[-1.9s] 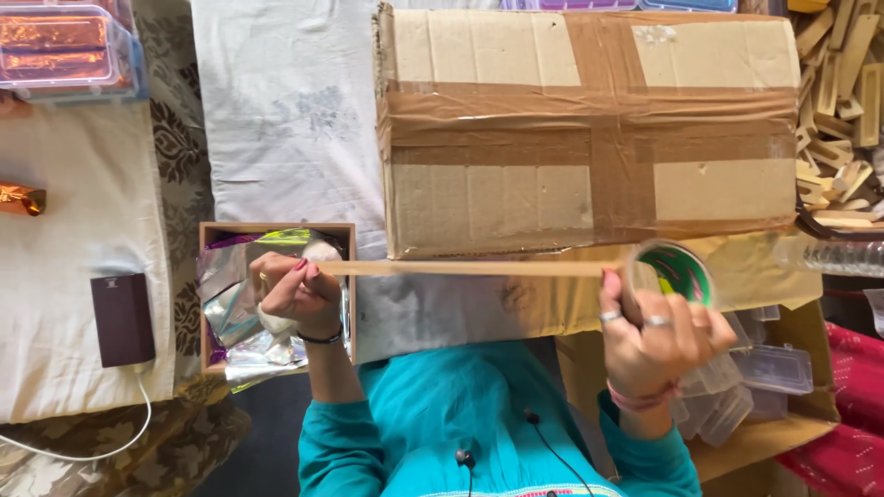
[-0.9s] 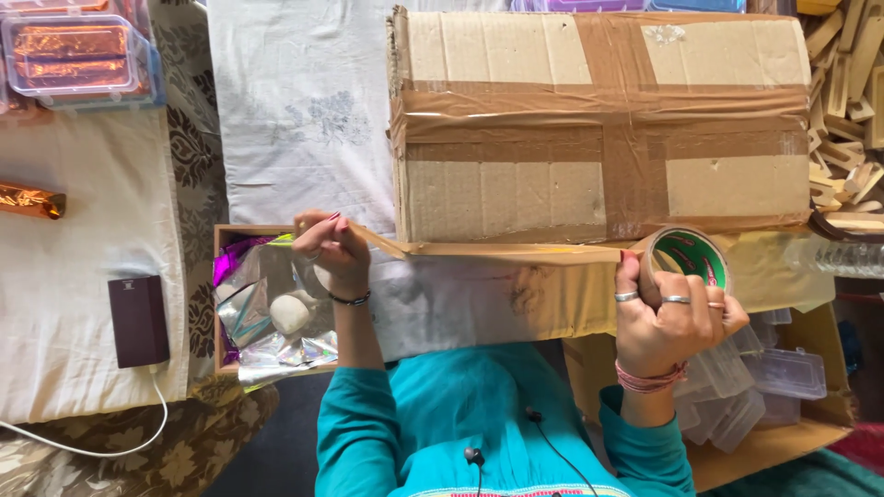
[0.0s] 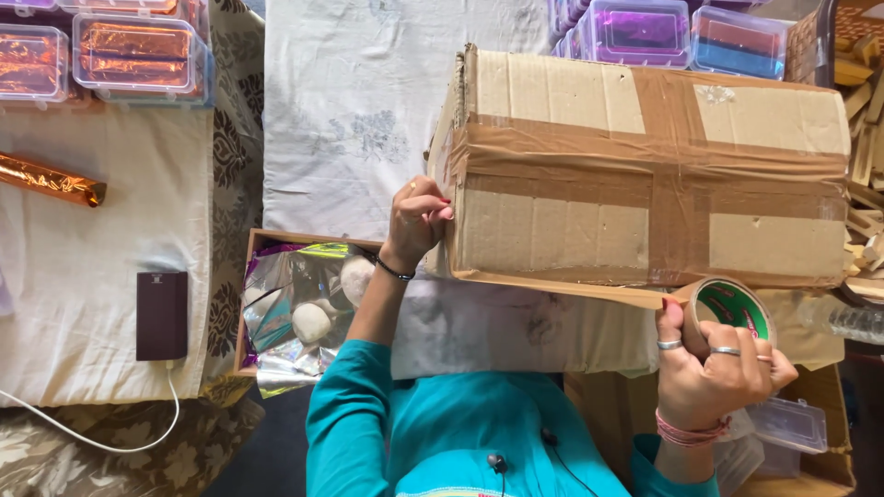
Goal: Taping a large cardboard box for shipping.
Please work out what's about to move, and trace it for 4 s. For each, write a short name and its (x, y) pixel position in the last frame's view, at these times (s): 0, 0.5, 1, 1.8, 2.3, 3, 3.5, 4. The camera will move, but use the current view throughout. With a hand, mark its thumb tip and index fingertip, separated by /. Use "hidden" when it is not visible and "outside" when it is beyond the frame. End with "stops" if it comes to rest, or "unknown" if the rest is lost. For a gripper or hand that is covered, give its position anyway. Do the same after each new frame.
left hand: (454, 205)/(434, 201) (440, 175)/(426, 162) (443, 296)/(448, 240) (447, 256)/(467, 176) (571, 349)/(579, 318) (586, 334)/(581, 303) (600, 327)/(589, 286) (610, 312)/(612, 286)
right hand: (667, 312)/(689, 340) (666, 314)/(688, 337) (668, 312)/(690, 339) (673, 310)/(697, 337) (666, 305)/(695, 332) (677, 336)/(717, 354) (674, 326)/(712, 345) (671, 321)/(706, 341)

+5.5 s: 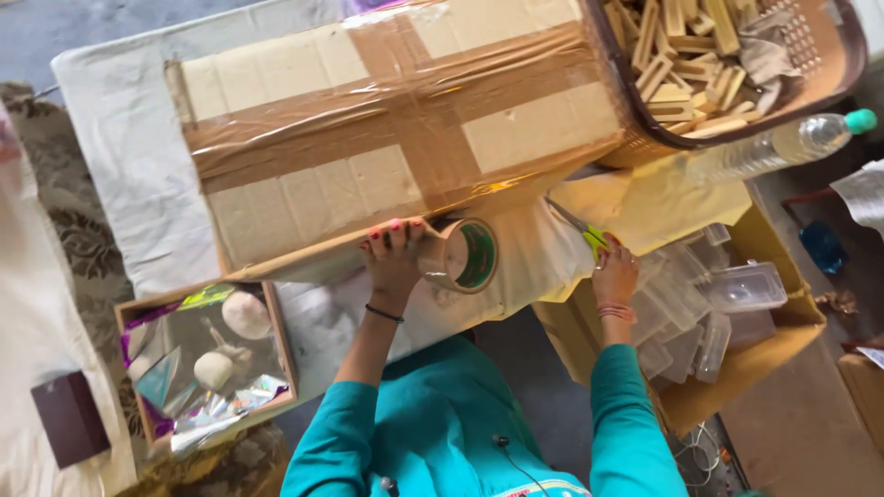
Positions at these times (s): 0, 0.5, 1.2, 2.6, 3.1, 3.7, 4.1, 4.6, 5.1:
brown packing tape roll: (463, 255) (463, 260) (467, 257) (457, 261) (442, 263) (456, 257) (459, 250) (462, 249) (447, 269)
yellow-handled scissors: (586, 232) (617, 272) (562, 251) (546, 193) (420, 218) (401, 238) (398, 238) (402, 223) (407, 223)
left hand: (414, 240)/(414, 218) (413, 242)/(417, 226) (427, 243)/(395, 244) (476, 288)/(400, 284) (471, 285)/(391, 281) (437, 296)/(413, 268) (421, 276)/(418, 255) (417, 262)/(419, 243) (387, 287)/(398, 260)
right hand: (601, 250)/(606, 234) (588, 299)/(588, 283) (508, 260)/(520, 246) (553, 237)/(559, 174) (466, 184)/(482, 140) (439, 188)/(444, 155) (441, 181)/(437, 151) (453, 182)/(435, 149) (457, 179)/(447, 150)

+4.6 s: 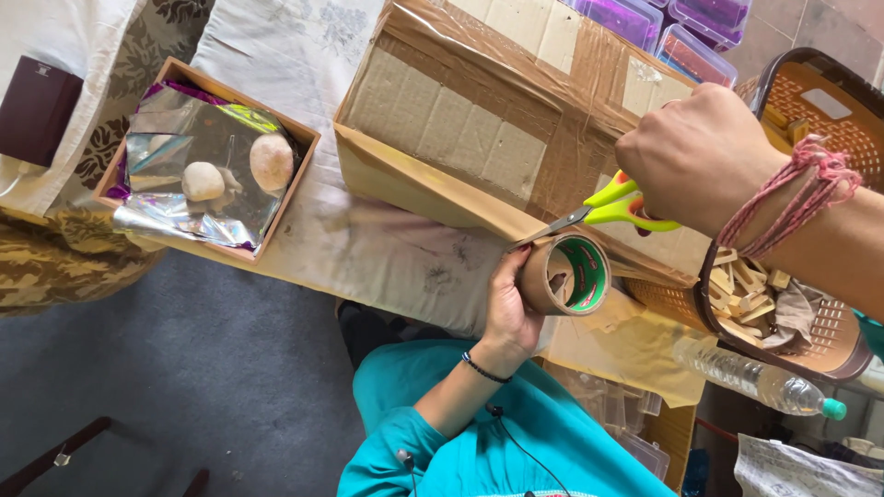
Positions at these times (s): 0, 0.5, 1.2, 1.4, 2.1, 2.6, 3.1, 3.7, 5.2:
brown packing tape roll: (565, 275) (550, 278) (551, 278) (551, 278) (551, 276) (553, 280) (544, 283) stops
yellow-handled scissors: (587, 211) (591, 215) (581, 225) (586, 229) (579, 232) (576, 230) (627, 375) (519, 320) (519, 320)
left hand: (521, 251)/(534, 240) (492, 246)/(516, 235) (499, 243)/(504, 243) (499, 242)/(504, 241) (498, 239)/(503, 239) (499, 241)/(503, 240) (503, 249)/(507, 242) (506, 248)/(510, 237) (515, 238)/(524, 245)
right hand: (651, 222)/(668, 187) (654, 223)/(679, 196) (639, 235)/(675, 215) (643, 229)/(679, 231) (645, 229)/(674, 244) (655, 227)/(686, 229) (653, 407)/(655, 373) (577, 319)/(588, 308) (512, 206)/(524, 206)

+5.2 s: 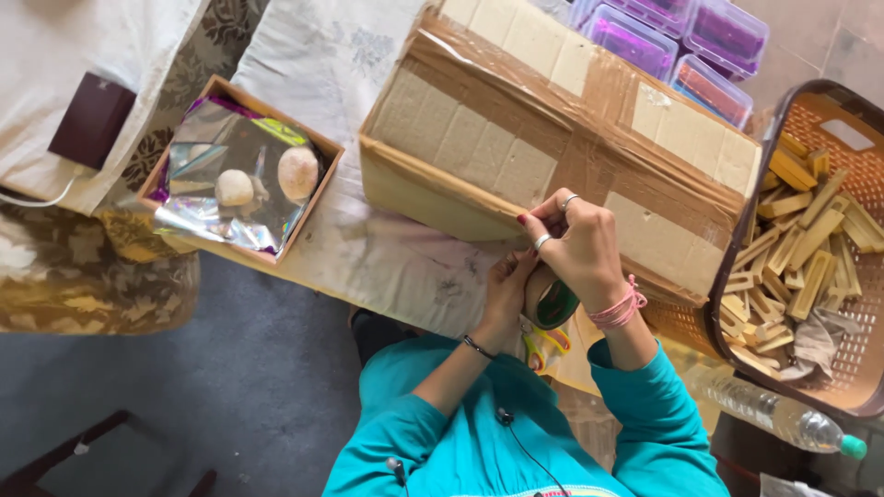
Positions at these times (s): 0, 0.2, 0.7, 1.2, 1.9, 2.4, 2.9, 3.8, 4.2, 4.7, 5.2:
brown packing tape roll: (551, 297) (490, 290) (391, 225) (387, 217) (390, 216) (387, 217) (355, 203) (353, 197) (331, 178) (329, 209) (366, 230)
left hand: (529, 251)/(538, 258) (513, 284)/(504, 262) (422, 223)/(459, 176) (418, 215)/(463, 178) (421, 220)/(452, 181) (420, 220)/(449, 180) (404, 205)/(414, 157) (378, 195)/(364, 129) (370, 182)/(369, 124) (361, 200)/(335, 130) (393, 226)/(358, 148)
right hand: (525, 217)/(537, 217) (526, 216)/(538, 216) (522, 208)/(539, 216) (526, 222)/(550, 227) (599, 265)/(629, 270) (460, 250)/(538, 213) (404, 240)/(461, 191) (355, 193)/(370, 144) (370, 166)/(381, 129) (394, 184)/(420, 136) (379, 158)/(380, 117)

